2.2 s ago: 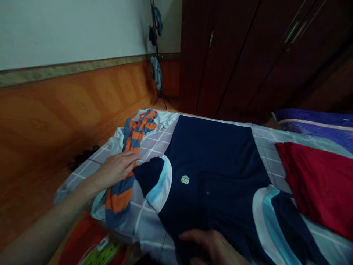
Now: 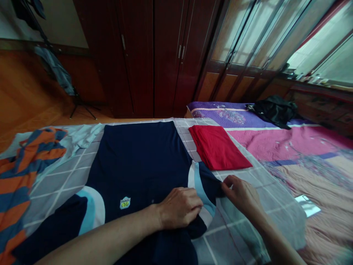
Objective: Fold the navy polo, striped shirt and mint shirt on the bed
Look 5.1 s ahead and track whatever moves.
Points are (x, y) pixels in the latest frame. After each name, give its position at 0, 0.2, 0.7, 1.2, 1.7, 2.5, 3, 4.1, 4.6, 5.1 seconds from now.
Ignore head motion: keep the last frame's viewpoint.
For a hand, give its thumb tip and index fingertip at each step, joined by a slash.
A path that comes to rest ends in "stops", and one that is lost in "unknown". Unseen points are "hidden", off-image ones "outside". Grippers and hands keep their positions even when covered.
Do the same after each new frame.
left hand: (200, 211)/(200, 210) (203, 216)/(205, 199) (199, 210)/(203, 197) (199, 211)/(204, 198) (199, 211)/(203, 198) (187, 170)/(181, 156) (180, 168)/(181, 159) (187, 176)/(192, 173) (177, 164)/(179, 163) (189, 179)/(192, 171)
right hand: (223, 182)/(224, 187) (217, 182)/(221, 187) (217, 184)/(220, 183) (213, 192)/(221, 197) (218, 182)/(217, 179) (210, 205)/(203, 195) (212, 209)/(206, 206) (203, 212)/(196, 213) (197, 207)/(191, 210) (192, 220)/(182, 211)

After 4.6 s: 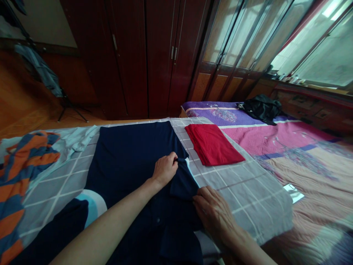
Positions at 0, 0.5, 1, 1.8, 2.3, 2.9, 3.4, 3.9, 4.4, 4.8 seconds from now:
navy polo shirt: (141, 174) (142, 173) (143, 173) (148, 170) (152, 168) stops
left hand: (176, 162)/(178, 161) (188, 175)/(191, 167) (188, 177)/(190, 164) (155, 165)/(158, 149) (68, 211)/(58, 221) (71, 211)/(73, 194) (64, 231)/(70, 233) (71, 219)/(69, 209) (72, 206)/(74, 208) (70, 213)/(69, 217)
right hand: (197, 201)/(192, 204) (194, 213)/(184, 205) (188, 222)/(177, 217) unknown

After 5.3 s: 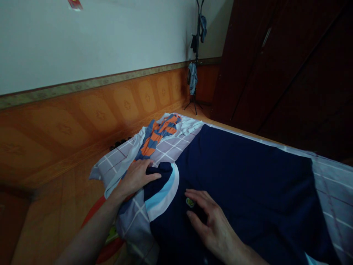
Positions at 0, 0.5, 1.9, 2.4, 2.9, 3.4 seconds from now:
navy polo shirt: (232, 202) (237, 200) (238, 202) (241, 196) (232, 200) (234, 202)
left hand: (159, 173)/(156, 168) (180, 197)/(185, 189) (181, 167)/(186, 163) (171, 192)/(170, 192) (184, 187)/(192, 173) (181, 237)/(200, 182)
right hand: (190, 210)/(183, 196) (200, 192)/(197, 182) (207, 207)/(199, 206) (214, 201)/(206, 199) (197, 218)/(188, 210) (197, 222)/(192, 222)

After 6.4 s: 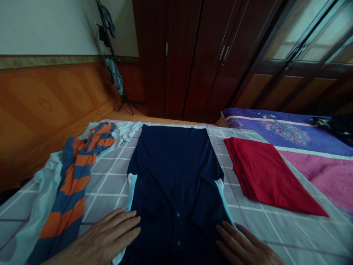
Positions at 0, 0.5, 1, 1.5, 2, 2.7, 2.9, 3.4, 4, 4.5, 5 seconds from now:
navy polo shirt: (176, 191) (177, 169) (177, 151) (177, 152) (176, 153) (176, 152) (179, 151) (180, 152) (177, 158) (177, 158) (176, 154)

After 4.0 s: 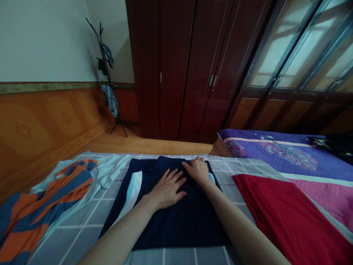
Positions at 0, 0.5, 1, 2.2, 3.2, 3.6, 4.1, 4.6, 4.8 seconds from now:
navy polo shirt: (174, 210) (174, 209) (173, 201) stops
left hand: (186, 195)/(188, 180) (185, 192)/(186, 174) (159, 165)/(158, 164) (163, 167)/(162, 160) (162, 168)/(171, 159) (166, 172)/(166, 168) (168, 172)/(168, 169) (167, 170)/(170, 167) (167, 172)/(171, 166)
right hand: (184, 163)/(189, 167) (186, 161)/(186, 162) (187, 163)/(187, 163) (185, 164)/(186, 164) (184, 167)/(179, 163) (180, 169)/(177, 164) (179, 171)/(175, 165) (180, 169)/(177, 166) (181, 168)/(179, 167)

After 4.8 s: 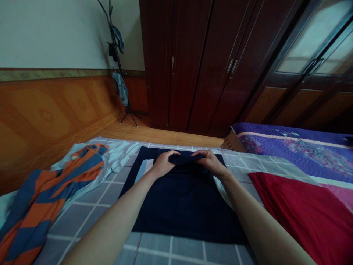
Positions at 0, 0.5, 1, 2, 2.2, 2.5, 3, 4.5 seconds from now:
left hand: (177, 162)/(181, 157) (177, 161)/(175, 158) (173, 157)/(174, 157) (166, 218)/(170, 188) (152, 213)/(155, 187) (154, 215)/(156, 187) (152, 222)/(154, 191) (160, 222)/(165, 198)
right hand: (192, 160)/(190, 158) (190, 162)/(189, 161) (193, 158)/(196, 152) (190, 161)/(192, 150) (192, 158)/(195, 148) (163, 204)/(169, 177) (235, 237)/(241, 209) (134, 173)/(141, 162)

